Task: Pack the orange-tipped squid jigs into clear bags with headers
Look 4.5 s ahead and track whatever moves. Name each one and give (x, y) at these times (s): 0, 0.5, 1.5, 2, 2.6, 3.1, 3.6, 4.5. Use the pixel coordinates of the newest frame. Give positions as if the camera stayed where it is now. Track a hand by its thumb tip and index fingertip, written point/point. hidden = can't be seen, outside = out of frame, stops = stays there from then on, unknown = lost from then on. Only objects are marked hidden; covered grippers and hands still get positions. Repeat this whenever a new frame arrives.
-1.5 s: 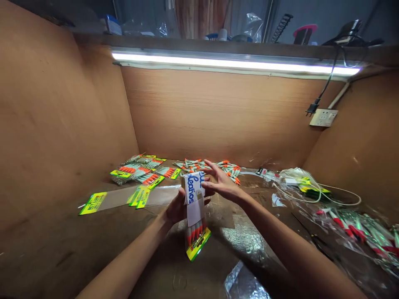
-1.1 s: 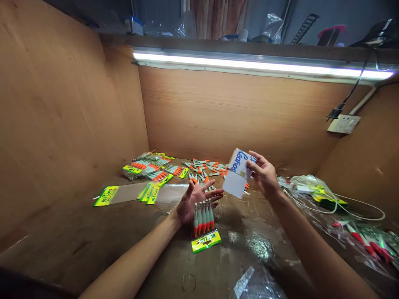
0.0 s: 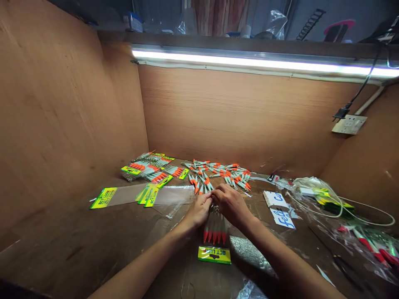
clear header bag of squid jigs: (215, 234) (221, 244) (224, 233) (217, 228) (222, 235) (224, 241) (227, 245) (220, 253)
left hand: (217, 199)/(220, 201) (224, 203)/(230, 205) (219, 197)/(226, 195) (215, 193)/(222, 192) (214, 195)/(223, 194) (217, 200)/(225, 199) (228, 211)/(228, 209) (220, 239)/(227, 211)
right hand: (216, 196)/(213, 198) (242, 177)/(240, 179) (257, 177)/(254, 179) (300, 195)/(292, 189) (280, 211)/(275, 211) (283, 186)/(273, 183) (235, 215)/(236, 217) (230, 225)/(231, 226)

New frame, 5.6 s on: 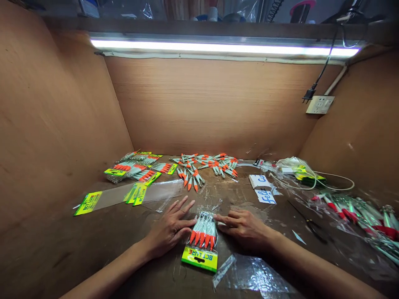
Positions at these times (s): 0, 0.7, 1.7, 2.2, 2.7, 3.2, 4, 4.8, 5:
clear header bag of squid jigs: (203, 238) (172, 176) (108, 160) stops
white cardboard sleeve with blue lettering: (262, 188) (262, 188) (262, 188) (254, 185) (212, 227) (209, 229) (208, 223) (204, 203) (204, 202)
orange-tipped squid jig: hidden hidden hidden hidden hidden hidden (202, 180) (220, 185) (215, 197)
left hand: (192, 229)/(198, 224) (162, 170)/(158, 169) (196, 211)/(207, 200) (198, 214)/(208, 198) (206, 245)/(210, 200) (204, 247)/(213, 208) (202, 240)/(212, 205) (198, 216)/(201, 190) (199, 217)/(201, 189)
right hand: (229, 234)/(219, 231) (259, 192)/(267, 179) (271, 172)/(274, 166) (263, 183)/(257, 176) (228, 186)/(227, 185) (197, 176)/(200, 174) (207, 187)/(206, 186) (229, 183)/(230, 182) (223, 193)/(222, 193)

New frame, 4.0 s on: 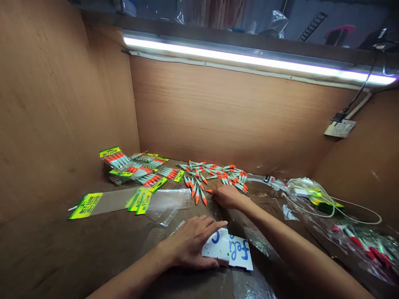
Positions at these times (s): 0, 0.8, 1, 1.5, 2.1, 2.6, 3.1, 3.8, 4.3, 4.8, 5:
white cardboard sleeve with blue lettering: (226, 248) (219, 222) (219, 221) (218, 226) (218, 221) (213, 224) (215, 227) (215, 223) stops
orange-tipped squid jig: (213, 192) (237, 202) (231, 215) (223, 237) (221, 230) (222, 235) (222, 236) (228, 233) stops
orange-tipped squid jig: hidden hidden hidden hidden (229, 192) (222, 228) (223, 230) (229, 228) stops
orange-tipped squid jig: hidden hidden hidden hidden hidden (204, 196) (203, 194) (227, 219) (226, 219) (227, 221) (226, 224)
left hand: (217, 270)/(229, 225) (211, 237)/(215, 205) (211, 237)/(216, 204) (212, 242)/(216, 207) (210, 237)/(213, 204) (212, 238)/(216, 207) (207, 245)/(212, 210) (212, 242)/(216, 206) stops
right hand: (217, 200)/(216, 199) (248, 200)/(246, 199) (241, 212)/(238, 211) (228, 215)/(226, 218) (234, 192)/(229, 188) (223, 230)/(221, 232) (203, 198)/(206, 198) (228, 220)/(229, 221) (226, 225)/(223, 220) (227, 226)/(224, 220) (226, 224)/(223, 224)

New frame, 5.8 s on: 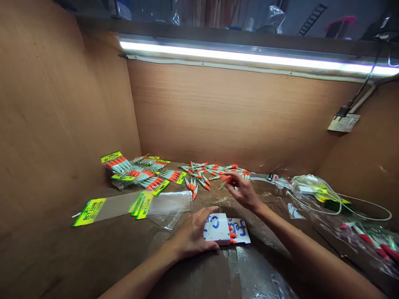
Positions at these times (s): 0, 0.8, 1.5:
orange-tipped squid jig: (231, 229) (239, 231) (233, 232)
orange-tipped squid jig: (224, 182) (233, 224) (232, 225)
right hand: (228, 185)/(223, 181) (233, 224)/(231, 223) (223, 186)/(224, 191)

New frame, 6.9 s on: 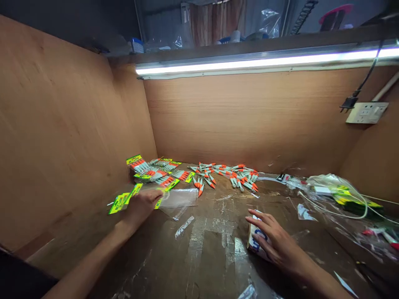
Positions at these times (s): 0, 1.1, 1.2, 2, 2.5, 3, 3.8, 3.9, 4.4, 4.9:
white cardboard sleeve with blue lettering: (258, 239) (261, 227) (259, 228) (248, 242) (246, 240) (248, 240) (242, 237) (243, 238) (249, 244) (253, 241)
clear bag with yellow header: (148, 196) (207, 225) (205, 226) (204, 242) (201, 225) (202, 224) (216, 227) (216, 228) (215, 228) (220, 223)
orange-tipped squid jig: hidden hidden hidden (251, 255) (238, 249) (238, 247) (238, 246) (239, 247) (237, 253) hidden
orange-tipped squid jig: hidden hidden hidden (249, 248) (238, 243) (237, 241) (238, 241) (239, 242) (237, 246) hidden
orange-tipped squid jig: hidden hidden hidden (248, 241) (238, 237) (238, 236) (238, 236) (239, 237) hidden hidden
orange-tipped squid jig: hidden hidden hidden (245, 235) (237, 231) (237, 230) (238, 230) (239, 231) hidden hidden
left hand: (160, 196)/(162, 196) (216, 203)/(214, 212) (213, 204)/(212, 212) (223, 225)/(225, 226) (238, 260)/(231, 232) (232, 242)/(231, 242) (234, 251)/(236, 222) (231, 255)/(235, 220) (247, 279)/(247, 220) (249, 255)/(249, 221)
right hand: (256, 234)/(246, 220) (250, 245)/(249, 234) (254, 242)/(256, 239) (265, 258)/(247, 221) (254, 260)/(244, 217) (253, 258)/(245, 215) (252, 261)/(242, 234) (252, 261)/(244, 235) (261, 267)/(245, 220) (261, 261)/(249, 225)

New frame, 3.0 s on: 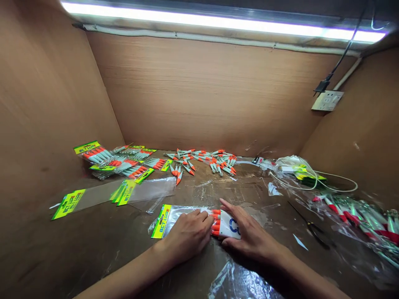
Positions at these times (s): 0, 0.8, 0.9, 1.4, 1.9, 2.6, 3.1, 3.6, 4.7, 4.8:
white cardboard sleeve with blue lettering: (226, 225) (220, 223) (221, 223) (227, 229) (231, 225) (235, 223) (196, 172) (175, 168) (168, 166) (167, 160)
clear bag with yellow header: (178, 218) (194, 219) (194, 219) (192, 220) (201, 215) (203, 212) (204, 206) (176, 186) (172, 196) (173, 188)
left hand: (210, 230)/(209, 229) (212, 238)/(214, 209) (209, 243)/(213, 208) (225, 262)/(225, 205) (227, 240)/(226, 205) (238, 245)/(240, 210) (205, 181)/(206, 170) (184, 176)/(182, 156) (169, 169)/(180, 152) (167, 167)/(177, 147)
right hand: (230, 241)/(223, 201) (229, 244)/(221, 220) (229, 244)/(222, 220) (237, 248)/(223, 206) (237, 242)/(227, 211) (238, 234)/(230, 214) (245, 213)/(245, 187) (241, 216)/(237, 193) (237, 217)/(232, 198) (237, 217)/(232, 198)

